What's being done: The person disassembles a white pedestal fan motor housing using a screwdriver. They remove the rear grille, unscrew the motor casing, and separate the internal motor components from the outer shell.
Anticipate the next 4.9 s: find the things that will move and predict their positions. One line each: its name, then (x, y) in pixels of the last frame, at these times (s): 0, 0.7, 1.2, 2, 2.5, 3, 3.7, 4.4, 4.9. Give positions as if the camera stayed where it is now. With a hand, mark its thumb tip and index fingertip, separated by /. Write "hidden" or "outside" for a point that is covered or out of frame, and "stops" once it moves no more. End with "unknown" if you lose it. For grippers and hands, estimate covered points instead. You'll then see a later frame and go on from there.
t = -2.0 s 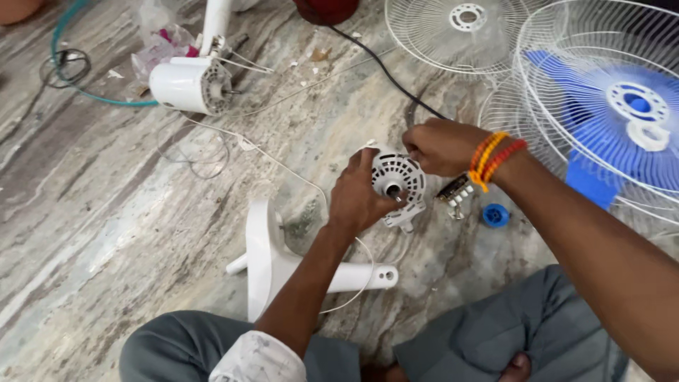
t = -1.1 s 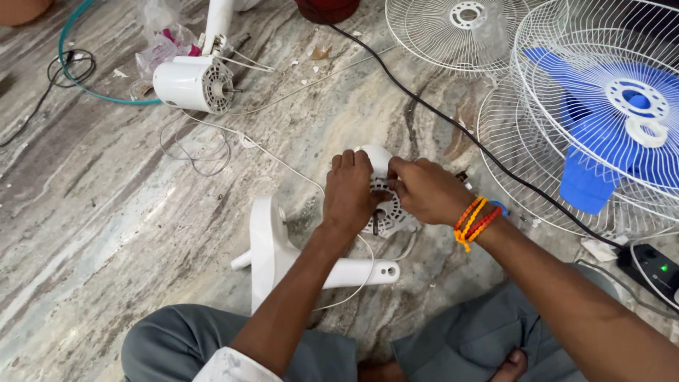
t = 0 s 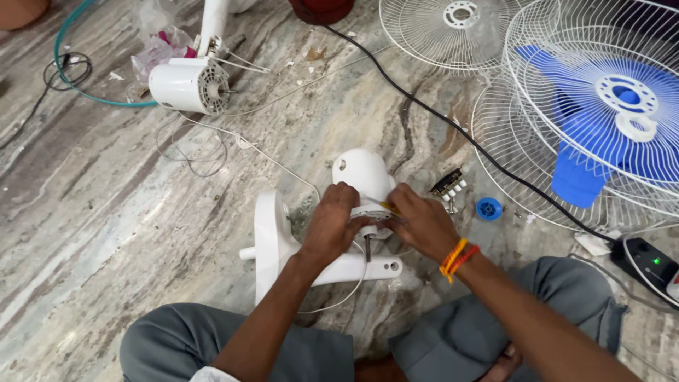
white round vented motor cover: (371, 215) (371, 220) (375, 199) (392, 199) (406, 177) (402, 174) (408, 174) (403, 191) (404, 193)
white fan motor housing with motor: (363, 180) (375, 173) (383, 167) (392, 211) (398, 200) (398, 194) (402, 198) (397, 204) (399, 205)
yellow-handled screwdriver: (386, 206) (379, 220) (398, 198) (429, 179) (447, 170) (446, 176) (450, 186) (446, 194) (433, 173)
left hand: (368, 221)/(356, 205) (362, 225)/(357, 211) (371, 207)/(351, 198) (376, 194)/(358, 185) (396, 225)/(367, 196) (404, 217)/(391, 210) (366, 184)/(370, 189) (396, 172)/(389, 175) (395, 172)/(389, 173)
right hand: (381, 223)/(389, 202) (391, 228)/(387, 219) (388, 210)/(399, 194) (404, 196)/(428, 192) (424, 176)/(426, 187) (425, 180)/(417, 188) (432, 186)/(424, 185) (427, 199)/(428, 207) (429, 178)/(426, 167)

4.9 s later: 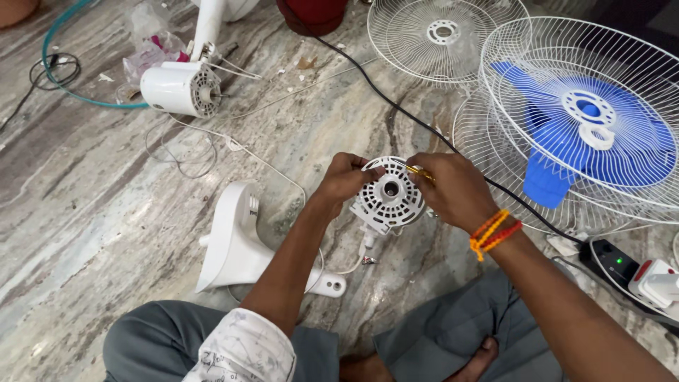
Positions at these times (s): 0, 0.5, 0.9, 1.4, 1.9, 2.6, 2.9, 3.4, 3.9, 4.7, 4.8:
white round vented motor cover: (390, 192) (388, 191) (383, 189) (384, 188) (387, 186) (393, 190) (394, 192) (393, 191) (394, 189) (378, 181) (374, 191)
yellow-handled screwdriver: (418, 171) (401, 164) (392, 156) (382, 147) (385, 149) (389, 151) (390, 151) hidden hidden hidden hidden
left hand: (382, 172)/(376, 174) (380, 170)/(374, 171) (375, 169)/(366, 170) (373, 170)/(360, 172) (374, 173)/(356, 167) (383, 174)/(366, 168) (385, 176)/(368, 169) (384, 176)/(365, 166) (382, 179)/(363, 172) (369, 171)/(357, 168) (368, 175)/(359, 177)
right hand: (414, 175)/(411, 166) (401, 167)/(398, 165) (398, 169)/(395, 168) (387, 151)/(384, 146) (387, 159)/(381, 160) (393, 157)/(392, 156) (394, 158)/(395, 156) (398, 160)/(398, 161) (385, 147)/(385, 147) (385, 174)/(378, 168) (388, 171)/(381, 166)

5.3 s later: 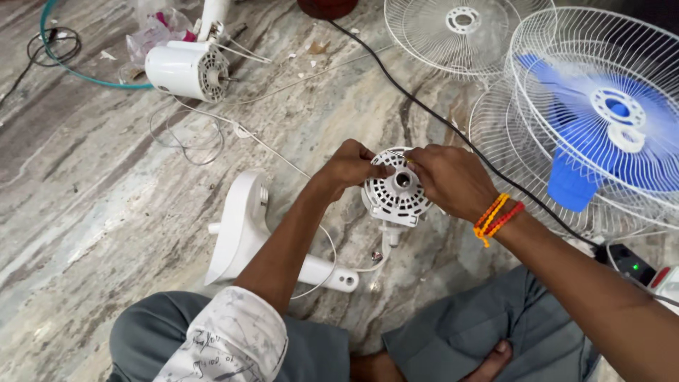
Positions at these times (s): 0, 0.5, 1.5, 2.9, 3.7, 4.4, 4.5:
white round vented motor cover: (398, 186) (404, 181) (404, 185) (403, 152) (332, 158) (394, 138) (418, 145)
white fan motor housing with motor: (397, 195) (401, 190) (401, 195) (400, 187) (401, 181) (416, 198) (416, 198)
yellow-handled screwdriver: (410, 164) (416, 145) (425, 140) (437, 171) (440, 172) (465, 149) (468, 147)
left hand: (393, 173)/(382, 172) (394, 172)/(376, 161) (396, 175)/(377, 155) (416, 175)/(373, 136) (296, 145)/(330, 132) (399, 156)/(377, 122) (435, 177)/(397, 120)
right hand: (412, 170)/(407, 163) (409, 153)/(412, 142) (409, 170)/(423, 151) (428, 180)/(429, 188) (429, 180)/(428, 186) (446, 143)/(440, 177) (448, 142)/(444, 174)

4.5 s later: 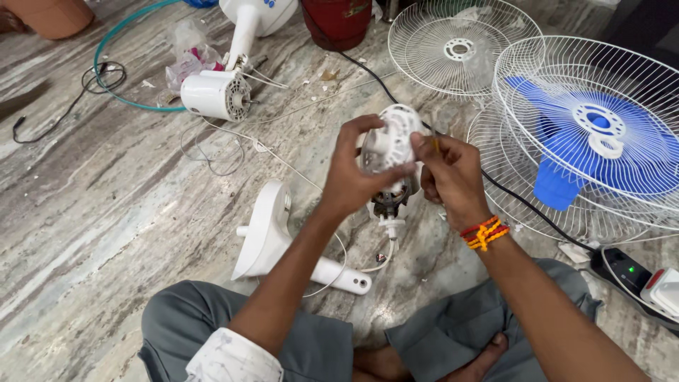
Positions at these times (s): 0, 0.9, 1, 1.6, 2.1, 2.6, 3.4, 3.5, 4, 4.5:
white round vented motor cover: (390, 140) (469, 198) (459, 200) (429, 217) (412, 214) stops
white fan motor housing with motor: (392, 191) (392, 191) (393, 182) (387, 169) (371, 150) (368, 151) (372, 156) (373, 160) (374, 167) (371, 162)
yellow-handled screwdriver: (436, 143) (509, 191) (495, 192) (467, 194) (371, 171) (389, 169) (410, 168) (415, 174) (418, 202) (408, 237)
left hand: (408, 169)/(378, 124) (381, 223)/(367, 223) (395, 226)/(379, 226) (392, 210)/(378, 220) (383, 206)/(362, 145) (383, 214)/(368, 151) (357, 175)/(341, 166) (358, 183)/(337, 169) (368, 191)/(357, 174) (366, 204)/(354, 171)
right hand: (418, 139)/(418, 167) (494, 197)/(498, 192) (482, 201)/(486, 195) (448, 197)/(458, 206) (367, 175)/(375, 173) (380, 169)/(395, 174) (393, 170)/(397, 175) (394, 171)/(395, 173) (401, 197)/(398, 191) (407, 237)/(392, 215)

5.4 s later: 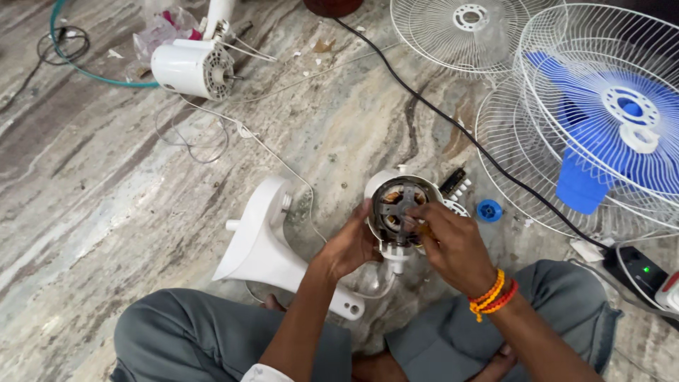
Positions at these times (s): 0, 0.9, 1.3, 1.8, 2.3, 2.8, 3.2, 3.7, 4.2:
white fan motor housing with motor: (404, 207) (401, 207) (404, 199) (402, 187) (395, 184) stops
yellow-handled screwdriver: (424, 229) (416, 235) (425, 212) (428, 193) (474, 179) (454, 186) (448, 195) (443, 199) (428, 199)
left hand: (368, 194)/(400, 212) (371, 190)/(387, 204) (372, 186)/(389, 209) (414, 234)/(377, 215) (413, 230)/(375, 216) (405, 243)/(373, 217) (403, 245)/(374, 216) stops
right hand: (420, 229)/(412, 213) (409, 232)/(402, 219) (410, 210)/(403, 202) (411, 195)/(407, 188) (446, 183)/(442, 181) (444, 190)/(444, 179) (438, 197)/(440, 187) (438, 204)/(436, 194) (431, 206)/(431, 198)

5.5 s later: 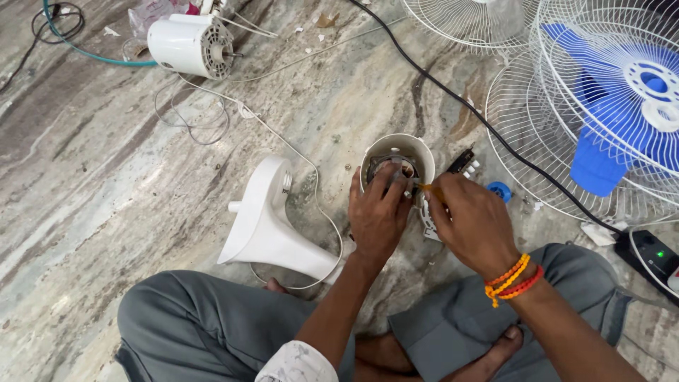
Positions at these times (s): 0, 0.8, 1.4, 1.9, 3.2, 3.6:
white fan motor housing with motor: (397, 170) (392, 172) (392, 171) (396, 172) (405, 205) (408, 208)
yellow-handled screwdriver: (431, 190) (445, 191) (440, 191) (452, 191) (413, 154) (418, 156)
left hand: (409, 196)/(407, 181) (400, 193)/(396, 183) (401, 189)/(397, 177) (405, 184)/(391, 158) (418, 215)/(415, 189) (421, 208)/(413, 185)
right hand: (427, 197)/(434, 191) (442, 199)/(451, 186) (431, 193)/(451, 198) (442, 192)/(446, 177) (403, 158)/(418, 164) (404, 161)/(421, 169)

